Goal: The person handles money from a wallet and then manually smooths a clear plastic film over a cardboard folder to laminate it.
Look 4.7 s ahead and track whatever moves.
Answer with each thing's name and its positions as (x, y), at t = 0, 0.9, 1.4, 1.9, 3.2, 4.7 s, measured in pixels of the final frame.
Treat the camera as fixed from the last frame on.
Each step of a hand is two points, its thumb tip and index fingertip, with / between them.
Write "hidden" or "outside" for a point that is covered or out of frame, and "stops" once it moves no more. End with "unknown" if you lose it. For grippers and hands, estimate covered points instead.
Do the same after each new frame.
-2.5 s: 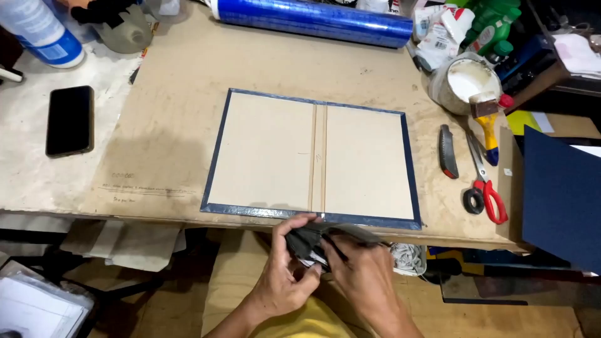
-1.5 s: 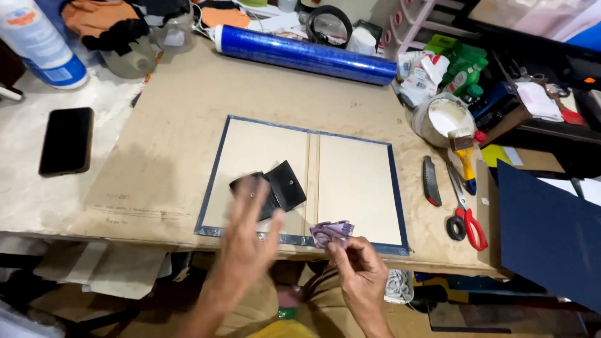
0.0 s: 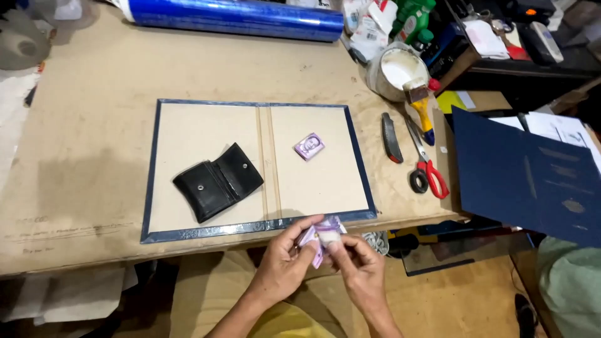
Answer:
bunch of purple and yellow banknotes: (321, 238) (315, 257) (307, 255) (296, 247) (286, 247) (298, 271)
left hand: (317, 243)/(324, 217) (314, 251)/(328, 255) (313, 247)/(323, 250) (301, 240)/(303, 231) (295, 238)/(287, 233) (291, 233)/(296, 250)
right hand: (333, 249)/(330, 240) (334, 252)/(326, 239) (333, 251)/(326, 255) (339, 256)/(333, 276) (322, 258)/(320, 251) (336, 253)/(330, 255)

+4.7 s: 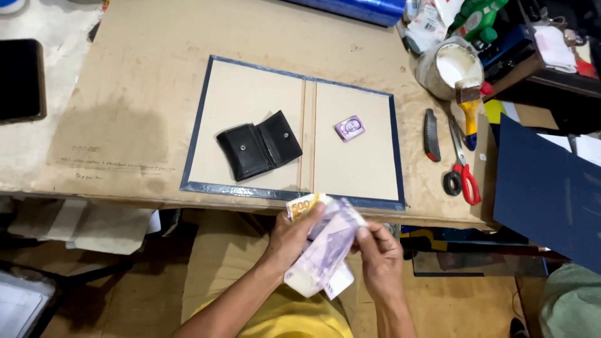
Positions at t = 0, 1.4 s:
left hand: (323, 206)/(323, 223) (320, 209)/(332, 209)
right hand: (361, 234)/(354, 235) (347, 270)/(341, 263)

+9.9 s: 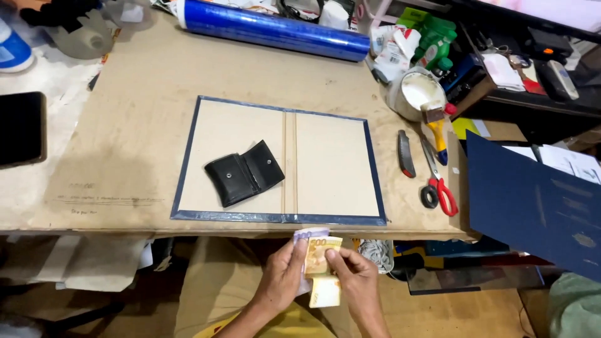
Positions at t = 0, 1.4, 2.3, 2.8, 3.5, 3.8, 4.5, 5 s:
black leather wallet: (244, 175) (244, 175) (244, 175) (251, 172) (290, 225) (296, 226) (287, 224) (289, 226)
bunch of purple and yellow banknotes: (319, 263) (325, 263) (328, 259) (309, 249) (294, 223) hidden hidden hidden
left hand: (306, 245)/(320, 252) (319, 267)/(322, 255) (322, 270)/(319, 260) (235, 208)/(247, 162) (280, 240)/(274, 229) (290, 246)/(278, 234) (291, 249)/(272, 238) (287, 248)/(273, 238)
right hand: (332, 256)/(326, 255) (355, 256)/(331, 250) (338, 260)/(332, 245) (309, 256)/(304, 238) (297, 231)/(298, 225) (302, 231)/(289, 225) (291, 242)/(291, 230) (286, 243)/(287, 232)

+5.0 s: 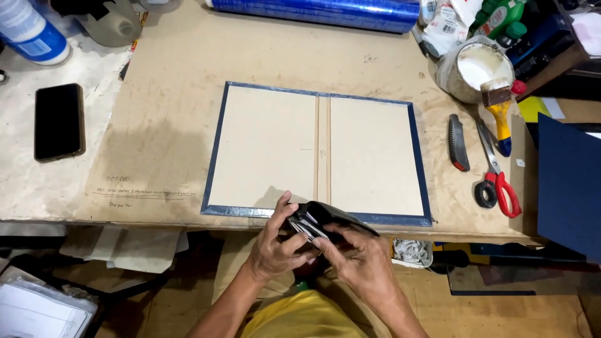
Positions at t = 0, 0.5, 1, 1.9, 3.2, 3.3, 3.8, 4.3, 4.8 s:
black leather wallet: (321, 223) (316, 221) (323, 213) (289, 169) stops
folded orange and red banknotes: hidden hidden hidden (366, 233) (353, 255) (353, 255) (352, 251) (344, 246) (364, 244)
left hand: (319, 246)/(304, 236) (317, 245)/(294, 238) (318, 242)/(304, 240) (349, 250)/(343, 220) (340, 247)/(350, 230) (341, 252)/(350, 234) (341, 253)/(343, 219) (340, 250)/(339, 235) (316, 213)/(297, 169)
right hand: (319, 243)/(319, 230) (319, 237)/(322, 233) (314, 238)/(314, 225) (366, 244)/(379, 220) (372, 261)/(374, 243) (371, 261)/(370, 246) (371, 255)/(367, 247) (358, 265)/(356, 248) (372, 249)/(372, 237)

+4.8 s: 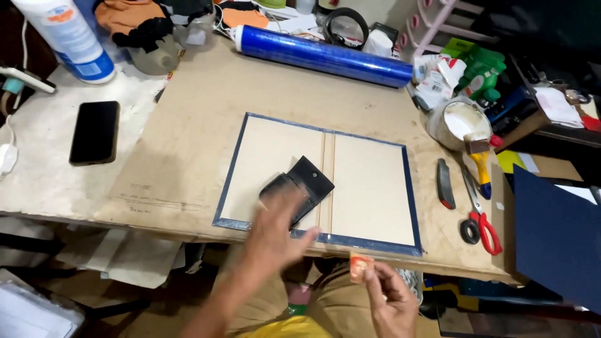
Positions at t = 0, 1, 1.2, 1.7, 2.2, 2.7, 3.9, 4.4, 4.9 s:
black leather wallet: (299, 190) (319, 224) (319, 226) (322, 225) (322, 223) (322, 224) (320, 233) stops
folded orange and red banknotes: (361, 268) (338, 226) (338, 227) (339, 225) (340, 223) (343, 230) (328, 246) (324, 247) (326, 251)
left hand: (319, 234)/(305, 193) (308, 250)/(297, 231) (312, 252)/(297, 234) (312, 250)/(304, 232) (316, 254)/(300, 235) (316, 254)/(298, 236) (320, 261)/(302, 241) (318, 259)/(300, 242) (319, 256)/(301, 241)
right hand: (367, 273)/(367, 261) (338, 239)/(338, 233) (338, 240)/(339, 229) (338, 238)/(340, 228) (338, 235)/(340, 223) (343, 242)/(342, 234) (329, 257)/(336, 251) (329, 257)/(335, 252) (329, 260)/(335, 256)

